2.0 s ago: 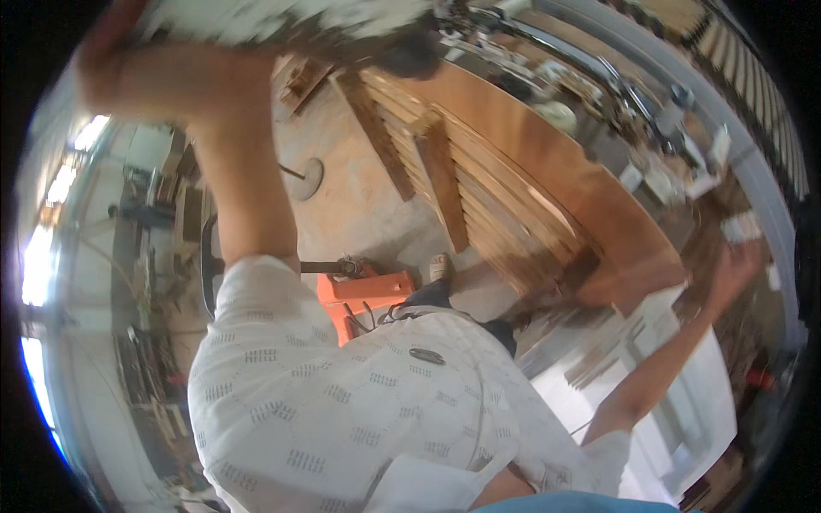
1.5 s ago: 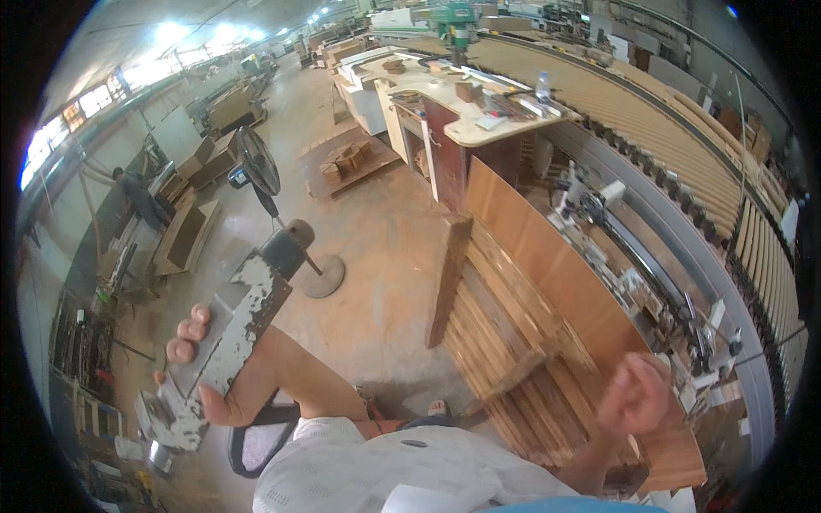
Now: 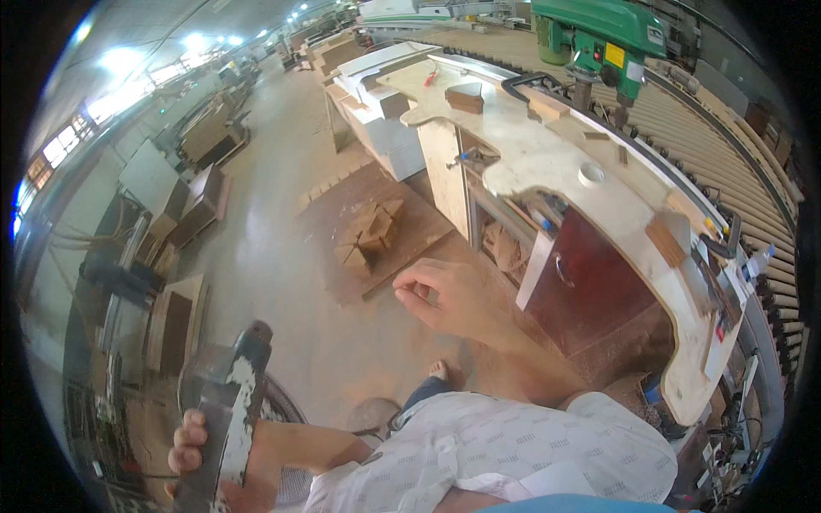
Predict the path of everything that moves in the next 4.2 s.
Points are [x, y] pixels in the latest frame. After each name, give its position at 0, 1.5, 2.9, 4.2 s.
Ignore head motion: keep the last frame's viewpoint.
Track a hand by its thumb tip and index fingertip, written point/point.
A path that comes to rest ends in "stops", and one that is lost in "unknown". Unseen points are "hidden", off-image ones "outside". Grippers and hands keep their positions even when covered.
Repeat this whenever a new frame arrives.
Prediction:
nail gun with chipped white paint: [228, 423] [418, 40] [450, 45] [450, 45]
red air blow gun with hose: [431, 77] [431, 77] [452, 59] [462, 67]
left hand: [233, 482]/[178, 473] [423, 45]/[424, 43] [437, 49]/[443, 44] [441, 50]/[446, 42]
right hand: [401, 293]/[401, 285] [450, 71]/[450, 70] [467, 54]/[472, 53] [447, 57]/[458, 49]

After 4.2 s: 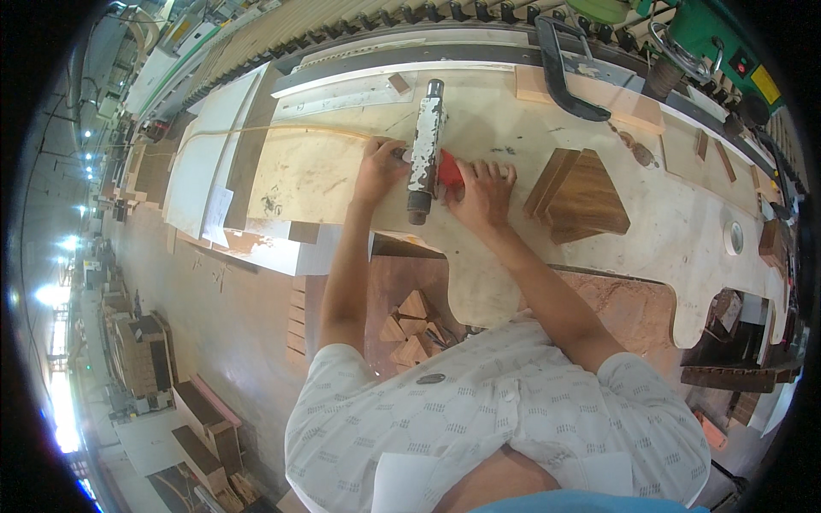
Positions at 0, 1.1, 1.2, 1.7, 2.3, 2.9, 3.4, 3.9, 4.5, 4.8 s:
nail gun with chipped white paint: [426, 150] [425, 142] [424, 142] [417, 142] [416, 149] [450, 148] [457, 132] [465, 149] [457, 148] [453, 154]
red air blow gun with hose: [445, 167] [444, 135] [445, 134] [443, 134] [431, 145] [464, 116] [469, 114] hidden hidden hidden
left hand: [406, 167]/[403, 146] [403, 147]/[395, 129] [404, 148]/[395, 128] [399, 151]/[401, 138] [392, 152]/[391, 145] [426, 127]/[422, 115] [428, 121]/[423, 108] [511, 87]/[507, 77] [511, 114]/[503, 106] [523, 114]/[518, 110]
right hand: [451, 190]/[460, 162] [397, 206]/[418, 165] [398, 205]/[420, 164] [394, 163]/[435, 128] [402, 182]/[432, 136] [437, 176]/[467, 127] [442, 159]/[475, 116] [455, 171]/[477, 143] [428, 162]/[474, 125] [426, 165]/[463, 130]

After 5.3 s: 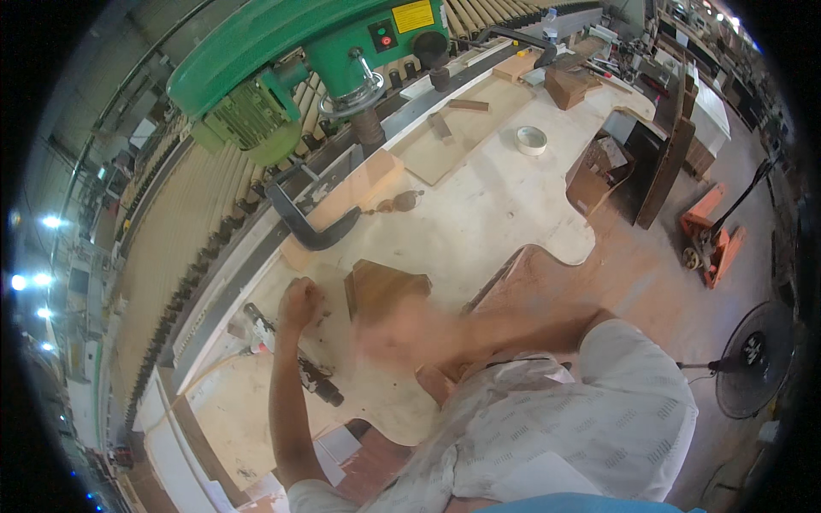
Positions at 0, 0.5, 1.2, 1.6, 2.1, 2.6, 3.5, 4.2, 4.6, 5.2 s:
stack of triangular wood pieces: [385, 291] [385, 291] [385, 291] [385, 291] [385, 291] [379, 287] [375, 280] [380, 282] [380, 259] [387, 257]
left hand: [316, 289]/[311, 288] [308, 281]/[307, 285] [464, 207]/[453, 203] [451, 263]/[437, 260] [402, 351]/[375, 359] [379, 318]/[341, 289] [330, 310]/[334, 276] [439, 276]/[408, 283] [383, 299]/[354, 305] [404, 299]/[367, 298]
right hand: [370, 357]/[367, 352] [402, 165]/[389, 156] [412, 149]/[403, 148] [416, 125]/[406, 125] [474, 147]/[460, 155] [417, 298]/[372, 266] [384, 239]/[365, 234] [440, 179]/[430, 185] [381, 212]/[379, 212] [397, 208]/[392, 205]

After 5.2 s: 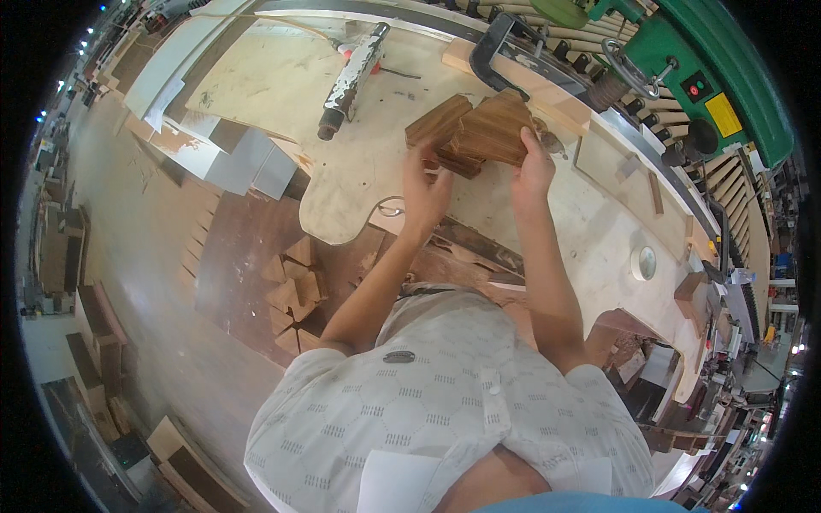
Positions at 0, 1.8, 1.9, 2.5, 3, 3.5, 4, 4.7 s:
stack of triangular wood pieces: [477, 132] [483, 138] [482, 138] [490, 118] [482, 158] [471, 164] [468, 159] [480, 159]
left hand: [439, 170]/[424, 133] [445, 174]/[433, 148] [446, 172]/[434, 147] [489, 114]/[465, 103] [461, 173]/[459, 134] [453, 195]/[450, 124] [440, 198]/[443, 118] [458, 174]/[454, 130]
right hand: [527, 129]/[527, 125] [513, 135]/[513, 132] [515, 134]/[512, 131] [509, 124]/[511, 105] [487, 187]/[497, 137] [478, 206]/[492, 141] [459, 202]/[496, 128] [452, 194]/[492, 142]

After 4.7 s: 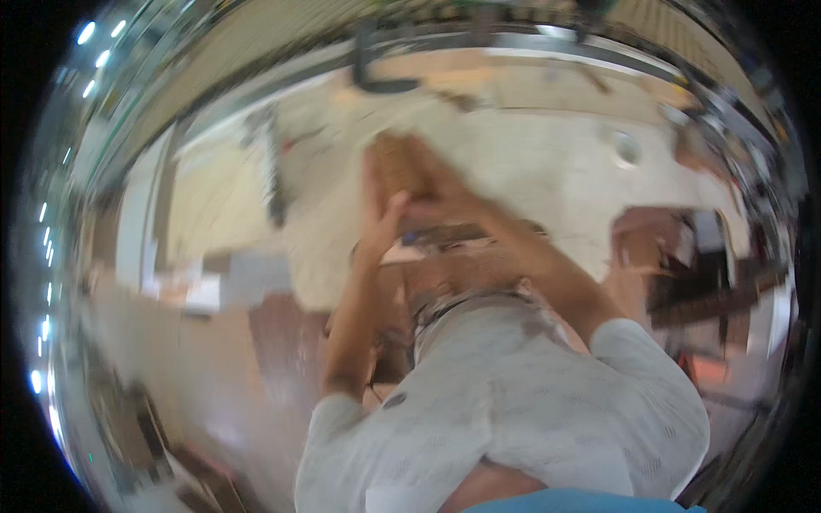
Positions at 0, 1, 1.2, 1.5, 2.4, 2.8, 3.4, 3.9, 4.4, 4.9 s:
stack of triangular wood pieces: [400, 169] [365, 176] [368, 174] [367, 160] [335, 175] stops
roll of pale tape: [625, 149] [625, 149] [625, 149] [625, 149] [625, 149] [625, 149] [625, 149] [697, 262] [639, 279] [579, 308]
left hand: [394, 194]/[368, 160] [373, 218]/[345, 149] [373, 219]/[342, 150] [336, 163]/[346, 156] [288, 189]/[292, 196] [571, 66]/[522, 44] [756, 111]/[745, 87] [770, 146]/[771, 124] unknown
right hand: [399, 214]/[404, 145] [397, 215]/[375, 146] [398, 217]/[373, 149] [372, 146]/[364, 153] [372, 159]/[377, 165] [556, 164]/[560, 161] [659, 173]/[660, 161] [704, 265]/[697, 265] [659, 288]/[654, 282] [593, 311]/[584, 307]

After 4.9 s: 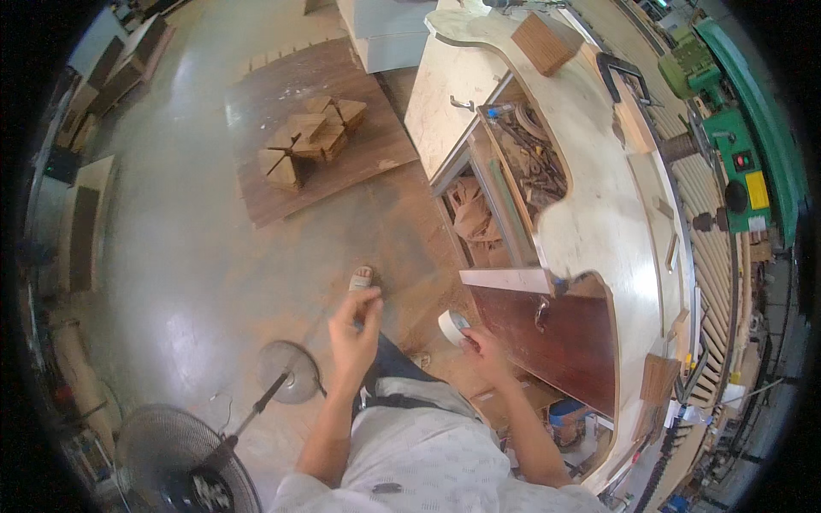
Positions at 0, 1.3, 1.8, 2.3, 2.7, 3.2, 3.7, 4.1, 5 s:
triangular brown wood block: [658, 381] [658, 381] [658, 370] [658, 381] [680, 380] [660, 228] [664, 227] [665, 249] [662, 224]
left hand: [376, 308]/[375, 300] [579, 280]/[587, 274] [620, 271]/[632, 249] [633, 234]/[642, 204] [633, 228]/[643, 202] [635, 228]/[647, 210] [641, 228]/[647, 211] [650, 253]/[654, 222] [644, 235]/[642, 198]
right hand: [464, 340]/[462, 330] [633, 373]/[662, 372] [634, 383]/[669, 360] [636, 389]/[668, 379] [667, 381]/[685, 384] [636, 236]/[656, 241] [649, 244]/[662, 254] [649, 265]/[659, 279] unknown

